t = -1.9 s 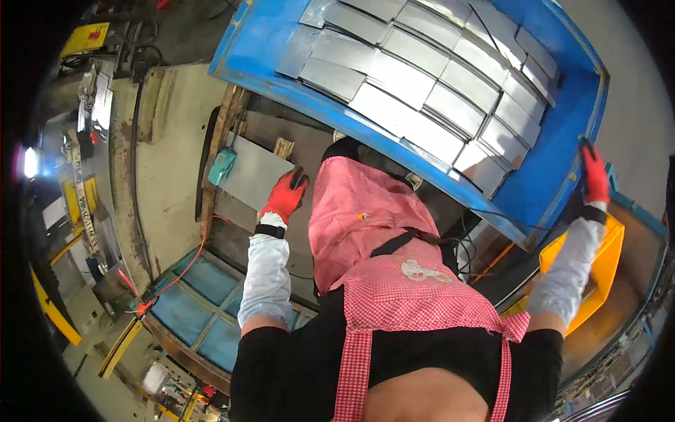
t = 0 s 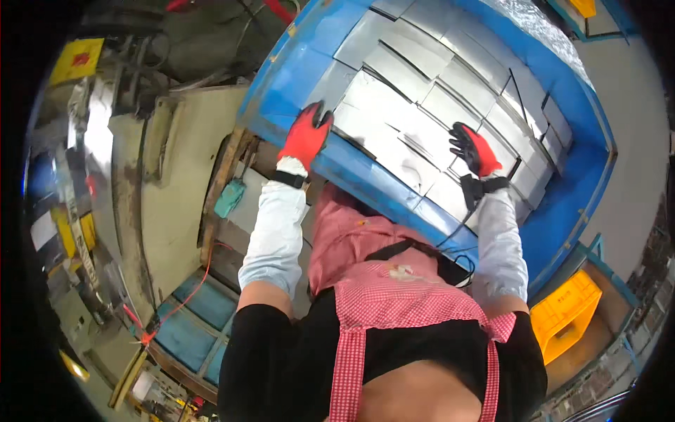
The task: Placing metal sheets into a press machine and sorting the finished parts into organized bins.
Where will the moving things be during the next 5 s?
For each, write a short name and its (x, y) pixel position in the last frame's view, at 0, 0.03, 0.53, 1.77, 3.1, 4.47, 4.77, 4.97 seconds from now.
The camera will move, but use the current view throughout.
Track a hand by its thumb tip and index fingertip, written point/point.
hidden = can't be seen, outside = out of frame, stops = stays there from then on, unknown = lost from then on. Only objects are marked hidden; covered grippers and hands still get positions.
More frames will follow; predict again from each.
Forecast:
stack of silver metal sheets: hidden hidden (386, 55) (419, 56) (422, 80) (443, 134) (423, 125) (389, 136)
left hand: (328, 119)/(318, 107) (331, 111)/(322, 98) (347, 47)/(342, 45) (401, 36)/(384, 30) (402, 60)/(396, 50) (419, 97)/(407, 112) (382, 106)/(370, 121) (342, 129)/(332, 133)
right hand: (463, 128)/(454, 124) (457, 122)/(447, 120) (480, 13)/(483, 16) (441, 61)/(450, 67) (451, 93)/(448, 95) (483, 147)/(489, 148) (482, 131)/(479, 121) (457, 132)/(451, 121)

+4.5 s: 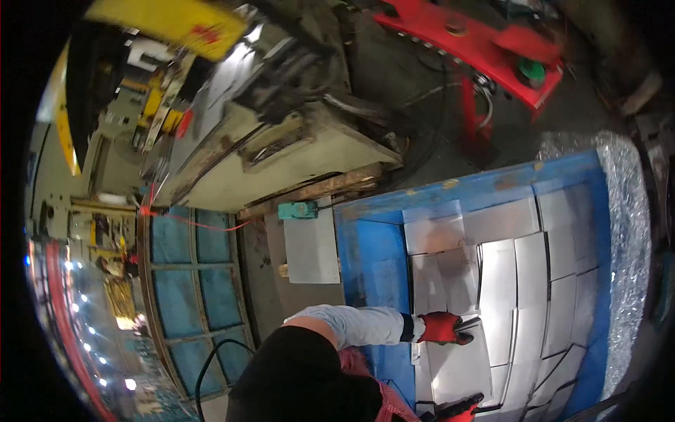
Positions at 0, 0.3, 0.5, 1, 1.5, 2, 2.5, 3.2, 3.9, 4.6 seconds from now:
stack of silver metal sheets: (460, 364) (441, 364) (403, 356) (389, 388) (383, 396) (371, 362) (361, 316) (360, 261) (363, 235) (366, 222)
left hand: (469, 340)/(452, 335) (422, 345)/(410, 333) (375, 334)/(376, 315) (357, 367)/(354, 358) (359, 380)/(349, 369) (340, 337)/(345, 328) (328, 296)/(333, 286) (330, 231)/(334, 226) (328, 252)/(332, 251) (330, 239)/(337, 246)
right hand: (474, 394)/(478, 396) (476, 397)/(489, 386) (452, 394)/(462, 379) (438, 421)/(441, 411) outside (431, 390)/(428, 382) (411, 329)/(411, 337) (406, 287)/(408, 301) (405, 203)/(417, 212) (396, 196)/(418, 167)

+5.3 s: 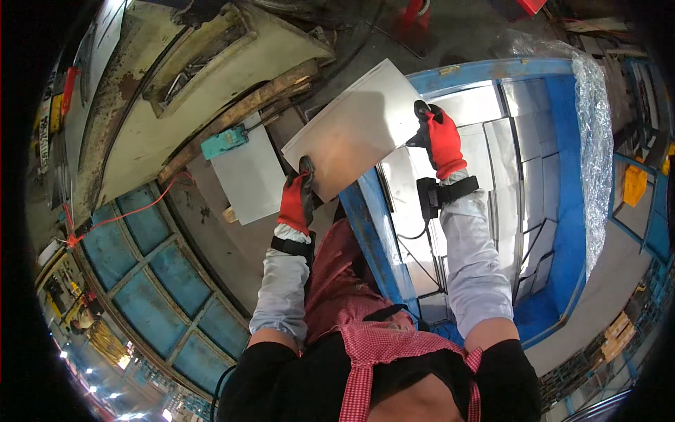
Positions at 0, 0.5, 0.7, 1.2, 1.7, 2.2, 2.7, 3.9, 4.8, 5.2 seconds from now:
stack of silver metal sheets: hidden hidden hidden hidden (441, 169) (470, 162) (467, 150) (459, 171) (475, 206) (466, 234)
left hand: (302, 171)/(308, 167) (217, 176)/(223, 160) (258, 187)/(263, 170) (303, 181)/(301, 165) (412, 185)/(404, 149) (470, 148)/(464, 127) (467, 129)/(456, 106) (456, 141)/(446, 131) (451, 185)/(455, 184) (416, 238)/(416, 230)
right hand: (420, 111)/(421, 108) (417, 104)/(419, 115) (418, 103)/(414, 111) (420, 100)/(417, 102) (449, 199)/(450, 201) (480, 192)/(470, 190) (481, 185)/(474, 186) (466, 211)/(457, 209) (489, 243)/(478, 244) (508, 238)/(500, 238)

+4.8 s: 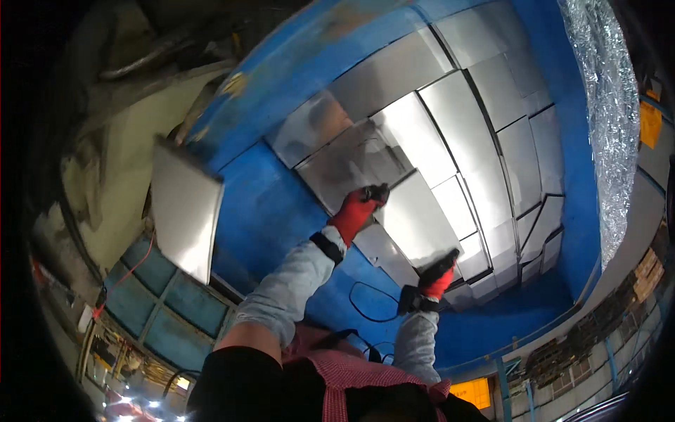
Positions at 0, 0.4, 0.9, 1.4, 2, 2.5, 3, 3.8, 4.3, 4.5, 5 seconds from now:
stack of silver metal sheets: (187, 209) (187, 209) (187, 209) (187, 209) (187, 209) (187, 209) (187, 209) (187, 209) (187, 209) (198, 202) (221, 192)
stack of silver metal sheets: (417, 219) (367, 297) (193, 247) (187, 209) (197, 206) (187, 206) (187, 206) (187, 206) (191, 210) (204, 194) (223, 187)
left hand: (379, 197)/(385, 194) (302, 306)/(303, 295) (204, 282)/(205, 274) (194, 258)/(194, 247) (199, 243)/(208, 238) (205, 322)/(200, 301) (227, 366)/(224, 354) (176, 321)/(174, 303) (169, 283)/(171, 260) (192, 244)/(201, 243) (203, 226)/(208, 210)
right hand: (455, 253)/(443, 253) (455, 276)/(449, 269) (192, 192)/(215, 166) (216, 153)/(207, 101) (317, 322)/(327, 294) (309, 303)/(317, 282) (315, 298)/(322, 276) (332, 304)/(345, 275) (202, 215)/(223, 156) (188, 139)/(227, 89) (225, 123)/(259, 97)

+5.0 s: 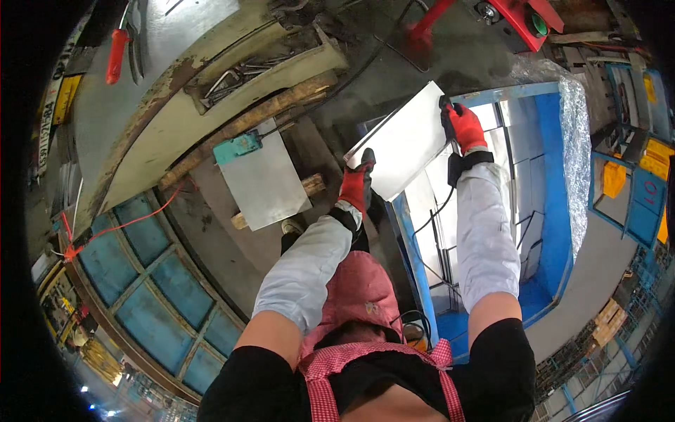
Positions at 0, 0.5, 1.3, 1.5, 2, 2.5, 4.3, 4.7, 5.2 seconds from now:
stack of silver metal sheets: (399, 142) (401, 142) (313, 296) (271, 313) (209, 330) (183, 312) (50, 194) stops
stack of silver metal sheets: (399, 140) (401, 143) (311, 296) (268, 315) (210, 331) (187, 311) (49, 183) stops
left hand: (364, 162)/(364, 154) (363, 162)/(364, 154) (273, 311)/(259, 292) (242, 327)/(240, 308) (194, 346)/(196, 334) (169, 332)/(168, 322) (42, 220)/(47, 214) (62, 217)/(66, 208) (55, 209)/(59, 199)
right hand: (442, 104)/(452, 102) (440, 90)/(447, 98) (360, 260)/(371, 272) (304, 287)/(324, 295) (230, 309)/(223, 294) (189, 271)/(204, 259) (58, 152)/(58, 126) (65, 135)/(69, 120) (57, 151)/(74, 115)

